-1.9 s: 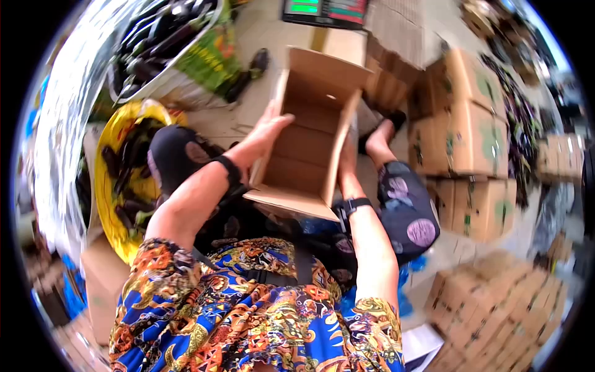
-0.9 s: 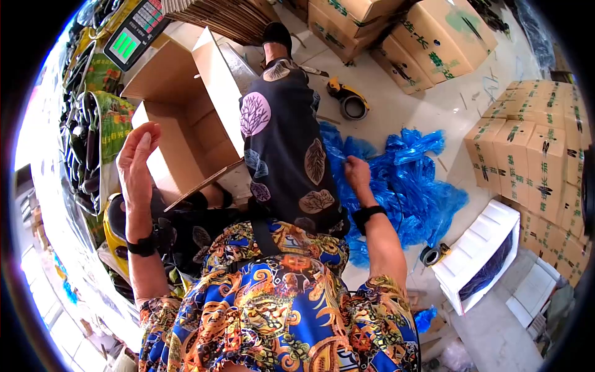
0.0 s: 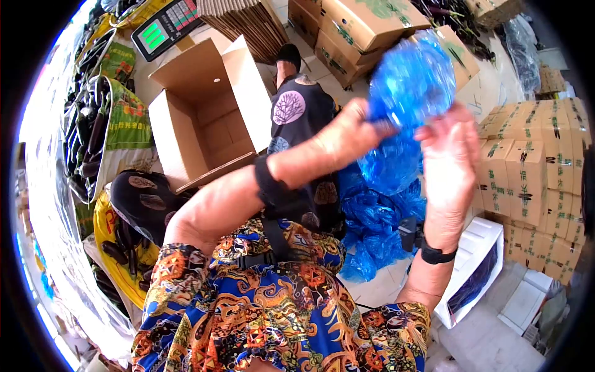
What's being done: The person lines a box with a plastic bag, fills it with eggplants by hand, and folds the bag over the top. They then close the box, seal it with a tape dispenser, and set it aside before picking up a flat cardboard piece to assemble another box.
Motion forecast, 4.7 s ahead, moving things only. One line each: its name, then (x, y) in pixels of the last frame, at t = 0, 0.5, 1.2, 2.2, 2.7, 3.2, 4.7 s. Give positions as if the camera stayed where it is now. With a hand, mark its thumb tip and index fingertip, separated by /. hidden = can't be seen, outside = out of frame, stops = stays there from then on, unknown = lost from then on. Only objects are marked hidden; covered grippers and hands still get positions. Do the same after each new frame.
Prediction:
blue plastic bag: (407, 102) (178, 30) (143, 71) (178, 93) (177, 91) (173, 102) (202, 151)
left hand: (401, 128)/(405, 120) (132, 50)/(123, 12) (147, 88)/(154, 74) (186, 97)/(183, 71) (190, 96)/(187, 65) (201, 118)/(206, 111) (169, 225)/(169, 220)
right hand: (462, 128)/(443, 97) (273, 87)/(279, 83) (199, 80)/(203, 82) (252, 44)/(243, 40) (279, 41)/(270, 36) (284, 52)/(272, 42) (254, 197)/(252, 199)

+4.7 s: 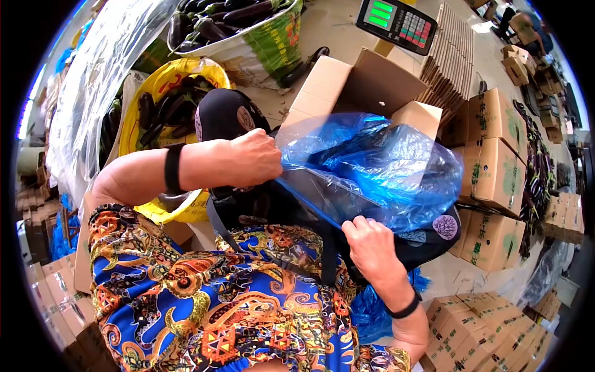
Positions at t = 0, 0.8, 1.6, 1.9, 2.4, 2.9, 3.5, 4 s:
blue plastic bag: (370, 172) (353, 161) (355, 146) (357, 138) (360, 129) (376, 121) (370, 140) (368, 132)
left hand: (256, 172)/(258, 167) (274, 103)/(285, 87) (306, 50)/(302, 50) (282, 65)/(284, 64) (321, 54)/(328, 46) (361, 44)/(362, 52) (343, 64)/(342, 69) (331, 72)/(331, 54)
right hand: (354, 232)/(352, 233) (381, 203)/(383, 196) (368, 224)/(372, 215) (400, 214)/(404, 194) (438, 116)/(432, 113) (464, 115)/(461, 116) (447, 113)/(438, 113) (424, 136)/(446, 124)

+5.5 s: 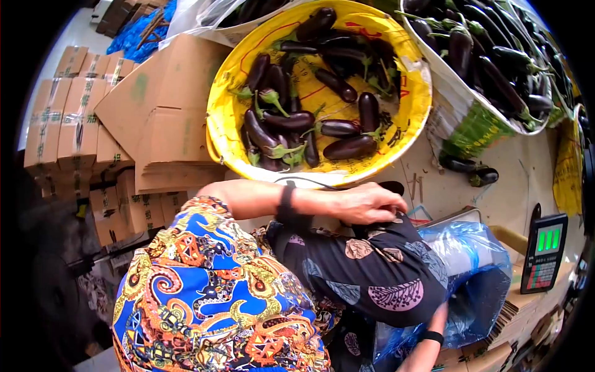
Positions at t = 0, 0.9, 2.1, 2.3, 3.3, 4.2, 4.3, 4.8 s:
blue plastic bag: (456, 284) (447, 300) stops
purple eggplant: (261, 134) (295, 136) (456, 336) (435, 307) hidden hidden hidden hidden
purple eggplant: (351, 148) (351, 148) (351, 148) (351, 148) (354, 146) (503, 261) (508, 321) (418, 299)
left hand: (393, 220)/(406, 210) (297, 132)/(308, 127) (494, 273)/(491, 266) (395, 113)/(401, 117) (352, 158)/(354, 138) (492, 247)/(512, 204) (487, 329)/(523, 279) (461, 226)/(460, 213)
right hand: (430, 289)/(436, 281) (395, 343)/(402, 329) (461, 332)/(472, 312) (447, 303)/(450, 291) (412, 292)/(410, 288) (500, 316)/(507, 287) (505, 348)/(522, 304) (425, 281)/(432, 276)

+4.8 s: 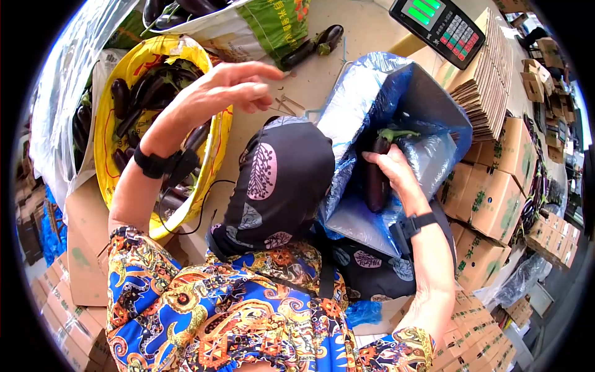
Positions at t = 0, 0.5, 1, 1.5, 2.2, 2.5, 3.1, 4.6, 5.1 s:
purple eggplant: (192, 137) (192, 137) (192, 137) (192, 136) (168, 104) (315, 93) (403, 161) hidden hidden
left hand: (267, 87)/(278, 80) (203, 106)/(215, 99) (143, 157)/(147, 153) (187, 149)/(181, 134) (170, 128)/(174, 105) (278, 109)/(328, 50) (426, 168)/(393, 166) (374, 187)/(374, 166) (154, 92)/(163, 75)
right hand: (365, 155)/(372, 145) (356, 154)/(354, 152) (364, 161)/(364, 160) (372, 176)/(376, 168) (411, 167)/(416, 159) (417, 167)/(414, 162) (450, 165)/(451, 146) (425, 162)/(432, 147) (385, 142)/(394, 125)

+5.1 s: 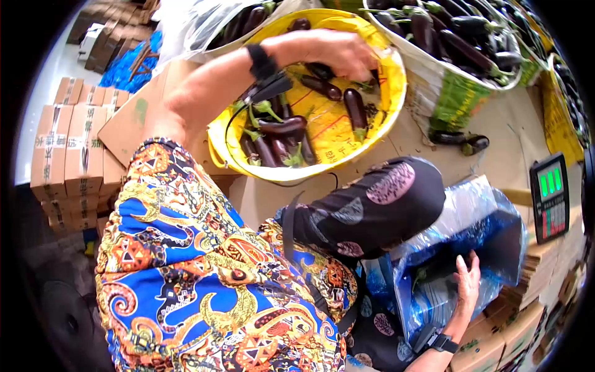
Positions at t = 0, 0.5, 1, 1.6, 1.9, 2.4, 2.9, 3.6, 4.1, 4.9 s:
purple eggplant: (284, 126) (286, 128) (317, 83) (550, 154) (507, 282) hidden hidden hidden hidden hidden
purple eggplant: (355, 110) (355, 110) (355, 110) (355, 110) (355, 110) (355, 110) (355, 110) (357, 105) (464, 117) (456, 243)
left hand: (362, 77)/(374, 71) (284, 130)/(287, 122) (303, 72)/(324, 70) (537, 152)/(560, 127) (508, 187)/(515, 177) (287, 100)/(291, 99) (296, 138)/(300, 133) (362, 117)/(361, 120) (445, 108)/(462, 124) (401, 141)/(406, 140)
right hand: (460, 258)/(471, 250) (505, 232)/(512, 213) (484, 244)/(487, 229) (505, 228)/(547, 181) (498, 292)/(511, 270) (456, 231)/(449, 225) (454, 238)/(447, 233) (447, 245)/(446, 241) (522, 252)/(512, 229) (448, 237)/(460, 246)

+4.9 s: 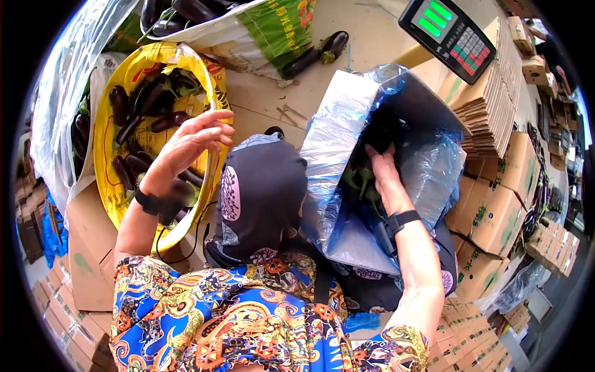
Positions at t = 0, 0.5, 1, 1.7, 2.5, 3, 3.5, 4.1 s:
purple eggplant: (139, 167) (139, 167) (139, 167) (145, 168) (155, 132) (176, 126) (188, 71) (382, 158)
left hand: (218, 125)/(231, 114) (155, 166)/(160, 161) (139, 184)/(136, 185) (173, 177)/(172, 174) (150, 146)/(157, 128) (134, 113)/(180, 93) outside/(268, 16) (395, 169)/(396, 139)
right hand: (366, 146)/(389, 142) (372, 151)/(390, 139) (381, 169)/(391, 159) (384, 174)/(399, 162) (396, 176)/(397, 165) (383, 184)/(386, 167) (438, 165)/(448, 152) (468, 188)/(479, 168)

